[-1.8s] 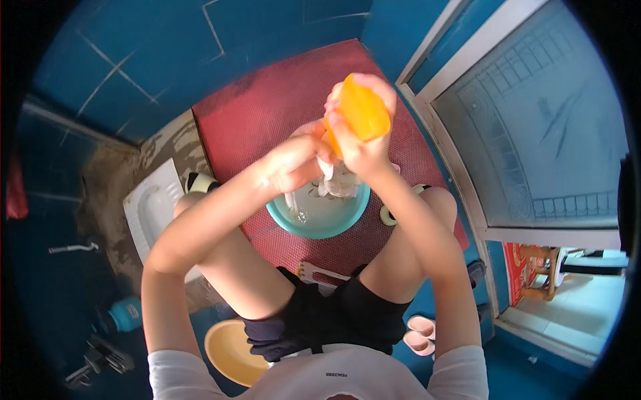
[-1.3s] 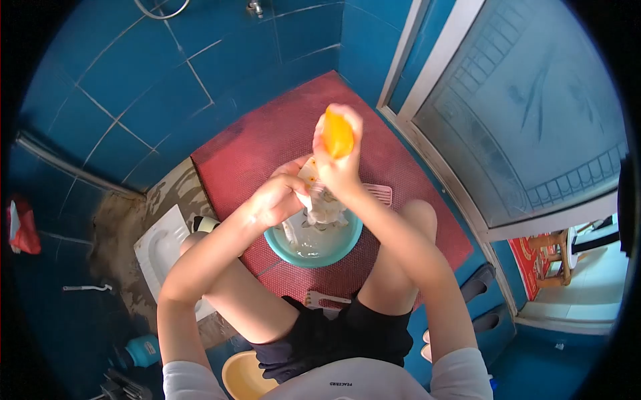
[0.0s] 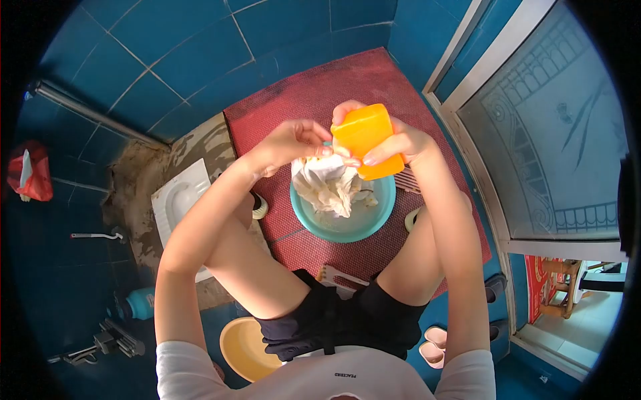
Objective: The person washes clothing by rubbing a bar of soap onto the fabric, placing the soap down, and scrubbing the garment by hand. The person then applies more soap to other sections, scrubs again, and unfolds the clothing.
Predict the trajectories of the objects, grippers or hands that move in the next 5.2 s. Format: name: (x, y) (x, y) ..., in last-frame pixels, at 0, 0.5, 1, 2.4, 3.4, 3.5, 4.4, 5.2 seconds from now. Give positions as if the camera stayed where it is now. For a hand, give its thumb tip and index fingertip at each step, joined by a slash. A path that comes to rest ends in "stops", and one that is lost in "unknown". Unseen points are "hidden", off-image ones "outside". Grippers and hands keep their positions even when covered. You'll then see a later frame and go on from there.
orange bar of soap: (369, 140) (400, 127) (381, 105) (373, 109) (412, 102) (411, 105) (385, 115) (395, 103)
white patterned garment: (327, 182) (345, 183) (358, 188) (351, 179) (345, 173) (344, 173) (348, 178) (354, 174)
left hand: (328, 149)/(329, 140) (332, 191)/(346, 184) (357, 191)/(382, 167) (310, 103)/(377, 133) (342, 130)/(358, 132) (349, 139)/(360, 136) (343, 142)/(373, 145) (331, 109)/(378, 143)
right hand: (369, 168)/(336, 126) (403, 148)/(374, 103) (369, 109)/(381, 62) (356, 115)/(370, 76) (396, 103)/(429, 68) (393, 107)/(428, 70) (368, 124)/(387, 83) (392, 96)/(399, 71)

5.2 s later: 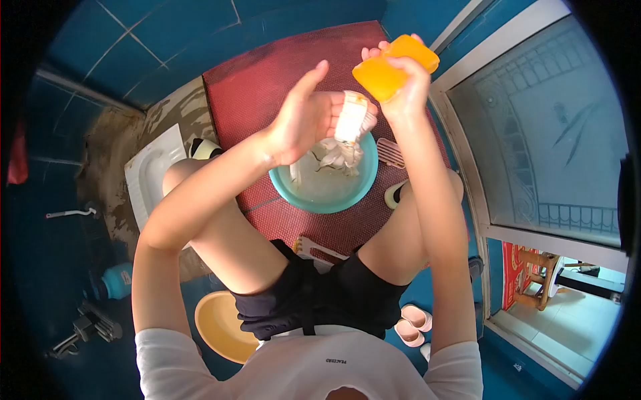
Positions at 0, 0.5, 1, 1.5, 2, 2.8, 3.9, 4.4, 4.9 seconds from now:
orange bar of soap: (395, 68) (403, 63) (410, 73) (403, 71) (398, 69) (359, 84) (414, 68) (417, 69) (395, 75)
white patterned garment: (345, 138) (336, 133) (334, 129) (330, 121) (321, 134) (314, 134) (330, 143) (324, 134) (325, 115)
left hand: (326, 65)/(373, 107) (342, 109)/(353, 93) (330, 86)/(345, 85) (333, 96)/(347, 73) (328, 120)/(340, 86) (308, 96)/(345, 73) (352, 110)/(353, 109) (335, 80)/(339, 95) (317, 110)/(329, 49)
right hand: (394, 60)/(402, 38) (421, 47)/(405, 37) (421, 53)/(408, 48) (437, 50)/(389, 39) (427, 48)/(395, 43) (341, 73)/(356, 60) (428, 44)/(425, 38) (430, 46)/(426, 40) (410, 50)/(391, 41)

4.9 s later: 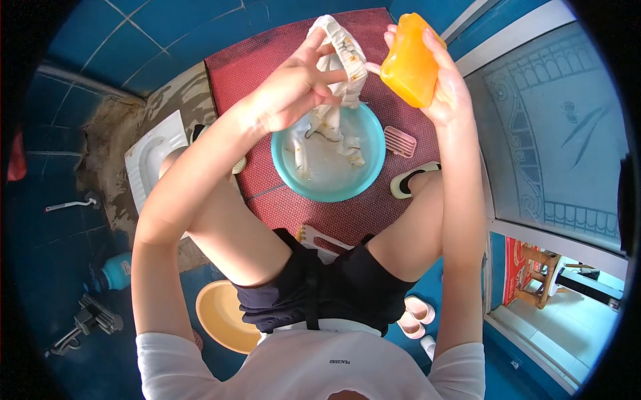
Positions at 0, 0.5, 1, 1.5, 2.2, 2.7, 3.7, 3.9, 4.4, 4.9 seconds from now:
orange bar of soap: (412, 61) (400, 71) (384, 75) (374, 79) (391, 68) (432, 53) (395, 134) (395, 138) (398, 141) (401, 143)
white patterned garment: (335, 100) (335, 106) (339, 139) (330, 135) (348, 119) (351, 123) (347, 113) (344, 117) (333, 124) (313, 130)
left hand: (327, 94)/(341, 31) (326, 96)/(360, 48) (338, 130)/(375, 73) (333, 120)/(374, 64) (338, 136)/(373, 81) (347, 129)/(380, 91) (318, 99)/(317, 107) (309, 106)/(309, 115) (322, 118)/(315, 128) (293, 83)/(306, 98)
right hand: (428, 36)/(408, 26) (397, 44)/(400, 38) (381, 53)/(387, 49) (369, 68)/(376, 58) (388, 56)/(394, 49) (440, 39)/(425, 30) (399, 140)/(398, 133) (396, 138)/(398, 137) (350, 111)/(342, 95) (352, 116)/(345, 112)

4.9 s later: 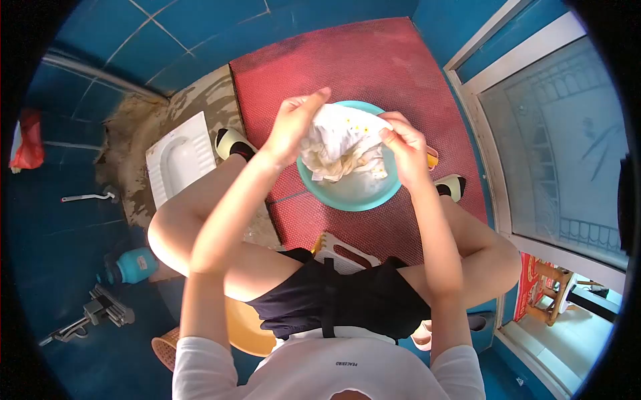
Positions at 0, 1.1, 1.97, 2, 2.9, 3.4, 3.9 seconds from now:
white patterned garment: (343, 142) (345, 151) (332, 158) (336, 159) (347, 156) stops
left hand: (325, 93)/(336, 109) (333, 145)/(341, 148) (346, 153)/(347, 159) (351, 153)/(354, 157) (345, 158)/(344, 166) (338, 163)/(344, 164) (342, 159)/(346, 162)
right hand: (381, 130)/(374, 125) (326, 159)/(336, 168) (335, 161)/(343, 167) (340, 157)/(346, 164) (335, 164)/(342, 175) (326, 181)/(333, 183) (333, 178)/(338, 181)

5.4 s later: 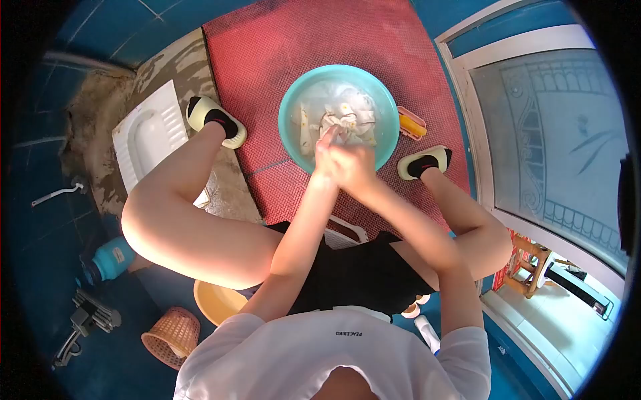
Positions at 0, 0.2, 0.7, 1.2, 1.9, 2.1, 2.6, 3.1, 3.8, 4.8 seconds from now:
white patterned garment: (344, 125) (346, 126) (355, 138) (369, 139) (377, 137) (377, 140) (377, 140) (370, 132) (347, 131) (362, 133)
left hand: (328, 128)/(341, 129) (333, 128)/(337, 129) (332, 105)/(348, 116) (330, 99)/(331, 126) (334, 108)/(338, 122) (326, 104)/(323, 127) (323, 109)/(320, 123) (358, 115)/(359, 138) (338, 119)/(349, 123) (344, 113)/(357, 118)
right hand: (324, 153)/(336, 157) (333, 143)/(339, 150) (376, 129)/(370, 128) (418, 117)/(402, 116) (446, 120)/(430, 120) (446, 118)/(433, 125) (447, 118)/(436, 117) (353, 155)/(366, 166) (342, 117)/(344, 131) (372, 110)/(366, 123)

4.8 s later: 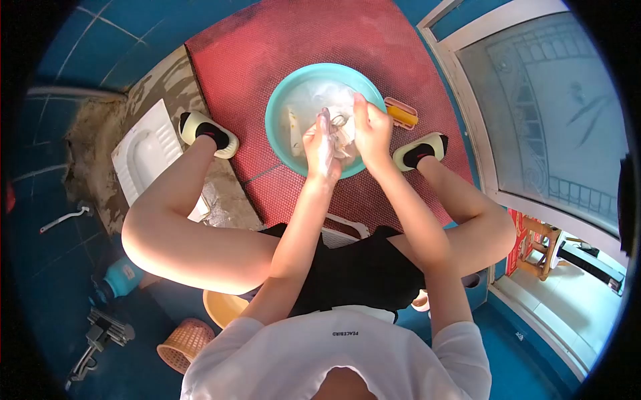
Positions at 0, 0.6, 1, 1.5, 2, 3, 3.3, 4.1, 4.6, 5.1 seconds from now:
white patterned garment: (340, 128) (323, 137) (326, 136) (337, 149) (321, 134) (317, 129) (303, 132) (328, 129) (337, 121) (332, 132)
left hand: (319, 111)/(334, 114) (279, 108)/(292, 124) (296, 108)/(305, 138) (338, 115)/(336, 140) (365, 128)/(355, 145) (331, 118)/(343, 127) (316, 120)/(325, 119) (311, 119)/(307, 133) (311, 120)/(311, 133) (308, 129)/(319, 124)
right hand: (347, 104)/(344, 118) (328, 172)/(333, 172) (318, 183)/(324, 178) (340, 174)/(339, 172) (371, 149)/(365, 152) (322, 128)/(335, 139) (302, 131)/(310, 133) (303, 130)/(308, 136) (302, 142)/(311, 147) (302, 154)/(306, 152)

